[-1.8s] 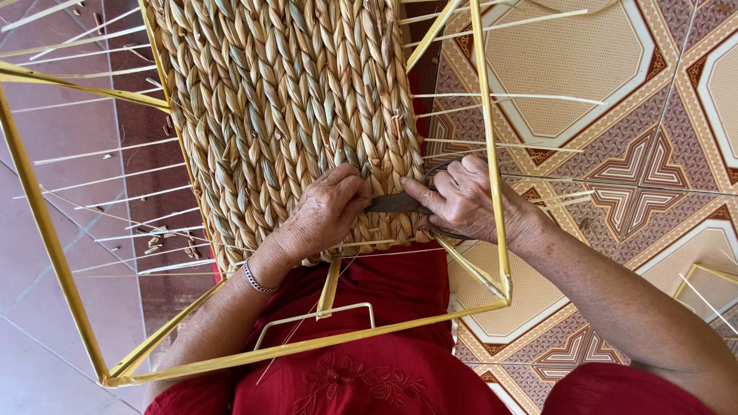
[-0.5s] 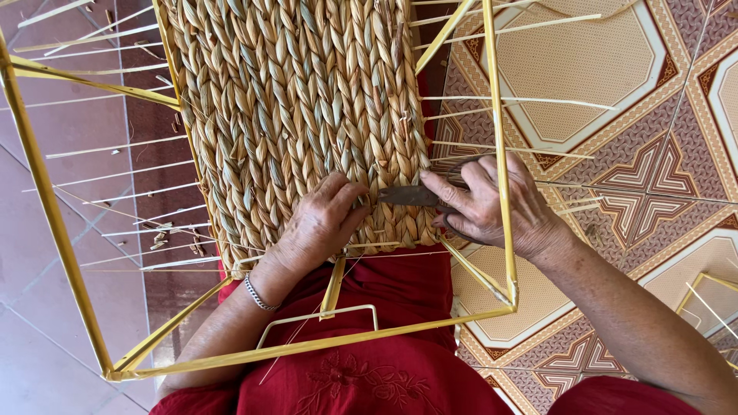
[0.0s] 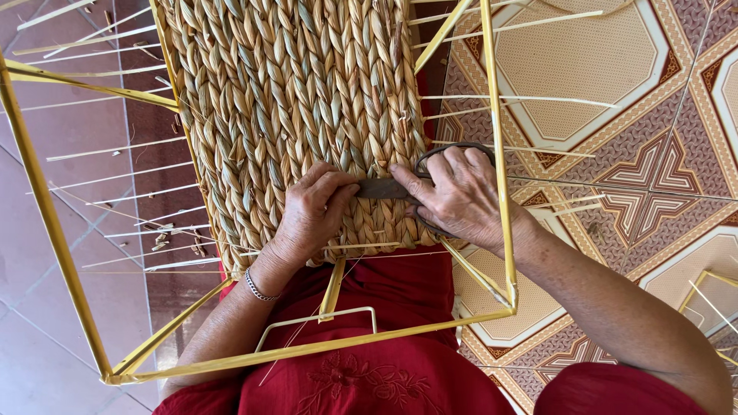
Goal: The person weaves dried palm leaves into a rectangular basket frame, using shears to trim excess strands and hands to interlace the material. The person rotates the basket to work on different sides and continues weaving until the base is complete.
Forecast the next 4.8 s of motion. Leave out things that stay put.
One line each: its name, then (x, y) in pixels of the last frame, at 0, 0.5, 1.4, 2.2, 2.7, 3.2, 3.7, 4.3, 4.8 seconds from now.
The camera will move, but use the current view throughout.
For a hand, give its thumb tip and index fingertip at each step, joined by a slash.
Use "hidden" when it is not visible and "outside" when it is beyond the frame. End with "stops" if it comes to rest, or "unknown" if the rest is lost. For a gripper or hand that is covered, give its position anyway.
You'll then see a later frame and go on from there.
dark metal shears: (415, 189) (415, 193) (454, 176) (438, 199) (435, 201) (430, 202) (446, 175) (439, 176) (449, 170)
left hand: (352, 187)/(355, 179) (353, 184)/(350, 183) (341, 170)/(351, 163) (388, 184)/(386, 182) (382, 178)/(382, 175) (378, 173)/(376, 174) (382, 150)/(378, 133) (398, 143)/(392, 145) (347, 112)/(344, 111)
right hand: (422, 212)/(395, 165) (416, 214)/(395, 168) (452, 201)/(449, 157) (440, 232)/(430, 179) (430, 226)/(424, 177) (425, 226)/(420, 176) (444, 206)/(443, 155) (444, 200)/(435, 155) (441, 199)/(449, 147)

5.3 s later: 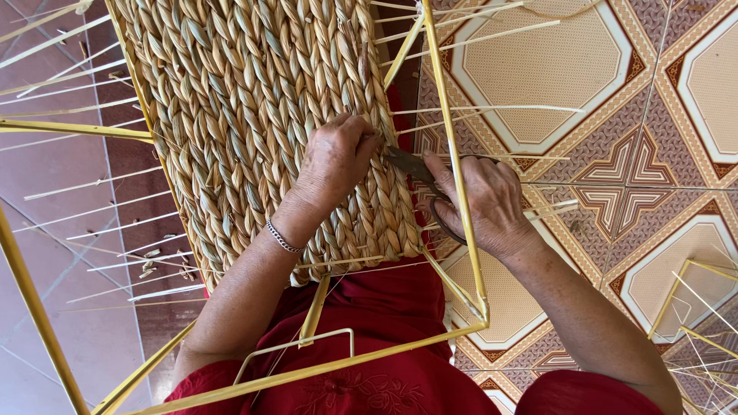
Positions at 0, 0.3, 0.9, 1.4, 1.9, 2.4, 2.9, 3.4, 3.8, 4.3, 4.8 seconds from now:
dark metal shears: (431, 175) (427, 175) (422, 179) (442, 173) (435, 171) (426, 174) (439, 165) (420, 157) (420, 158) (409, 162) (419, 150)
left hand: (376, 138)/(368, 140) (373, 135)/(371, 144) (376, 144)/(372, 149) (366, 115)/(368, 118) (385, 132)/(383, 139) (384, 136)/(381, 136) (260, 117)/(261, 108) (371, 117)/(363, 117) (369, 125)/(361, 128) (357, 111)/(353, 114) (344, 108)/(345, 109)
right hand: (438, 206)/(431, 156) (434, 205)/(423, 157) (416, 201)/(417, 153) (448, 198)/(444, 150) (439, 199)/(436, 147) (425, 196)/(423, 148) (424, 201)/(434, 147) (424, 190)/(414, 135) (424, 190)/(419, 138) (410, 184)/(402, 135) (419, 184)/(416, 129)

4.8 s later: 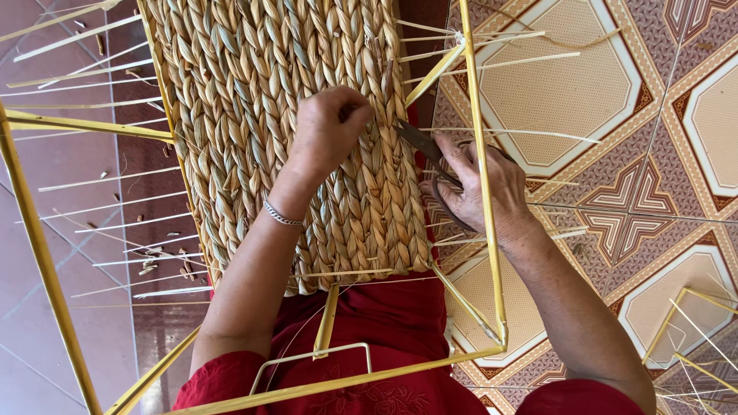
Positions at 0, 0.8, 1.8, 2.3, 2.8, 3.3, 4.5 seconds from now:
dark metal shears: (438, 154) (433, 167) (392, 165) (395, 167) (434, 175) (421, 174) (432, 173)
left hand: (367, 106)/(368, 107) (272, 97)/(291, 103) (333, 155)/(331, 150) (298, 144)/(299, 146) (364, 176)/(360, 167) (358, 161)/(354, 158) (358, 143)/(359, 141)
right hand: (434, 188)/(438, 133) (429, 199)/(434, 144) (400, 193)/(380, 147) (398, 185)/(386, 144) (440, 211)/(429, 154) (421, 208)/(411, 155) (435, 206)/(432, 155)

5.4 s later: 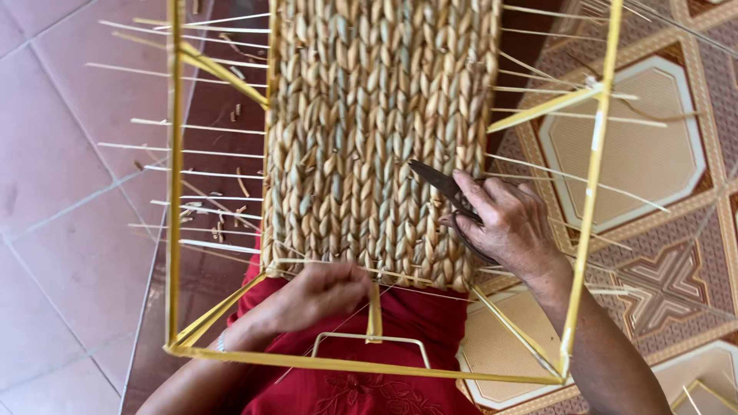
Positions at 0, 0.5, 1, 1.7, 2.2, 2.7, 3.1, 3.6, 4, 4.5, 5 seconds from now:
dark metal shears: (454, 191) (362, 194) (332, 199) (327, 197) (342, 224) (343, 218) (323, 156) (320, 164) (417, 177) (469, 201) (448, 188)
yellow basket frame with woven base: (378, 122) (378, 122) (365, 142) (358, 140) (345, 140) (352, 137) (349, 137) (348, 135) (364, 134) (373, 138) (373, 150)
left hand: (360, 293)/(369, 299) (178, 277)/(165, 269) (226, 186)/(238, 185) (147, 177)/(243, 152) (127, 192)/(233, 149) (144, 182)/(234, 158) (146, 185)/(232, 161) (142, 183)/(232, 159) (160, 189)/(206, 195) (213, 156)/(210, 126) (444, 139)/(446, 120)
right hand: (458, 220)/(457, 172) (376, 216)/(351, 183) (352, 225)/(322, 195) (336, 203)/(317, 182) (356, 249)/(333, 220) (350, 234)/(333, 204) (339, 187)/(312, 136) (318, 189)/(315, 143) (409, 215)/(422, 158) (503, 204)/(446, 199) (489, 187)/(421, 196)

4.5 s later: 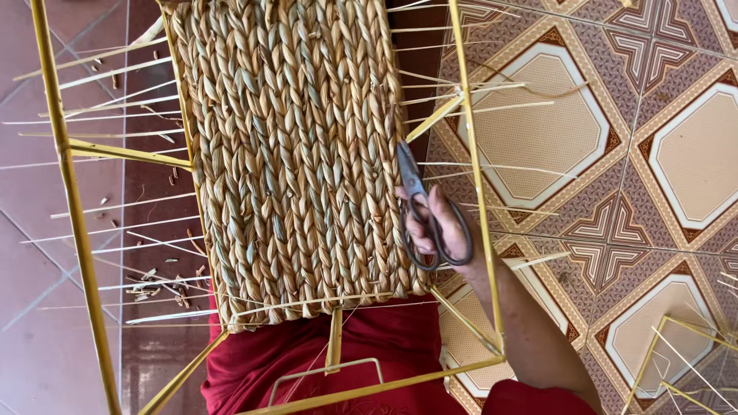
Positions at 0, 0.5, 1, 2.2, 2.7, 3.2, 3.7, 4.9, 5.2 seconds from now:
dark metal shears: (415, 193) (393, 184) (397, 183) (387, 172) (386, 170) (382, 175) (380, 176) (305, 90) (304, 84)
left hand: (135, 219)/(123, 189) (381, 136)/(380, 118) (380, 133)/(386, 131) (377, 120)/(377, 119) (379, 121)/(375, 121) (275, 59)/(286, 52) (298, 57)/(299, 63) (280, 79)/(279, 61) (287, 102)/(280, 63)
right hand: (444, 189)/(395, 194) (429, 175)/(371, 198) (431, 174)/(372, 195) (420, 163)/(360, 182) (412, 160)/(358, 177) (406, 168)/(357, 184) (402, 168)/(355, 184) (327, 69)/(286, 104) (326, 62)/(288, 100)

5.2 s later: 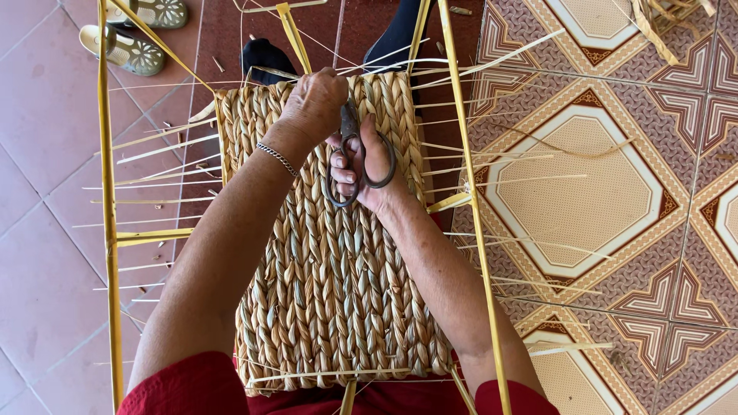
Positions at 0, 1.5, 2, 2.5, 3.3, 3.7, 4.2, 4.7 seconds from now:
dark metal shears: (351, 131) (437, 237) (538, 335) (507, 360) (509, 360) (516, 370) (506, 376) (512, 365)
yellow basket frame with woven base: (329, 224) (329, 224) (340, 227) (344, 224) (363, 194) (356, 213) (354, 216) (357, 204)
right hand: (376, 114)/(332, 144) (438, 258)/(415, 241) (524, 360)/(510, 318) (488, 371)/(489, 341) (484, 359)/(492, 340) (487, 368)/(505, 357) (488, 378)/(514, 371) (489, 353)/(492, 342)

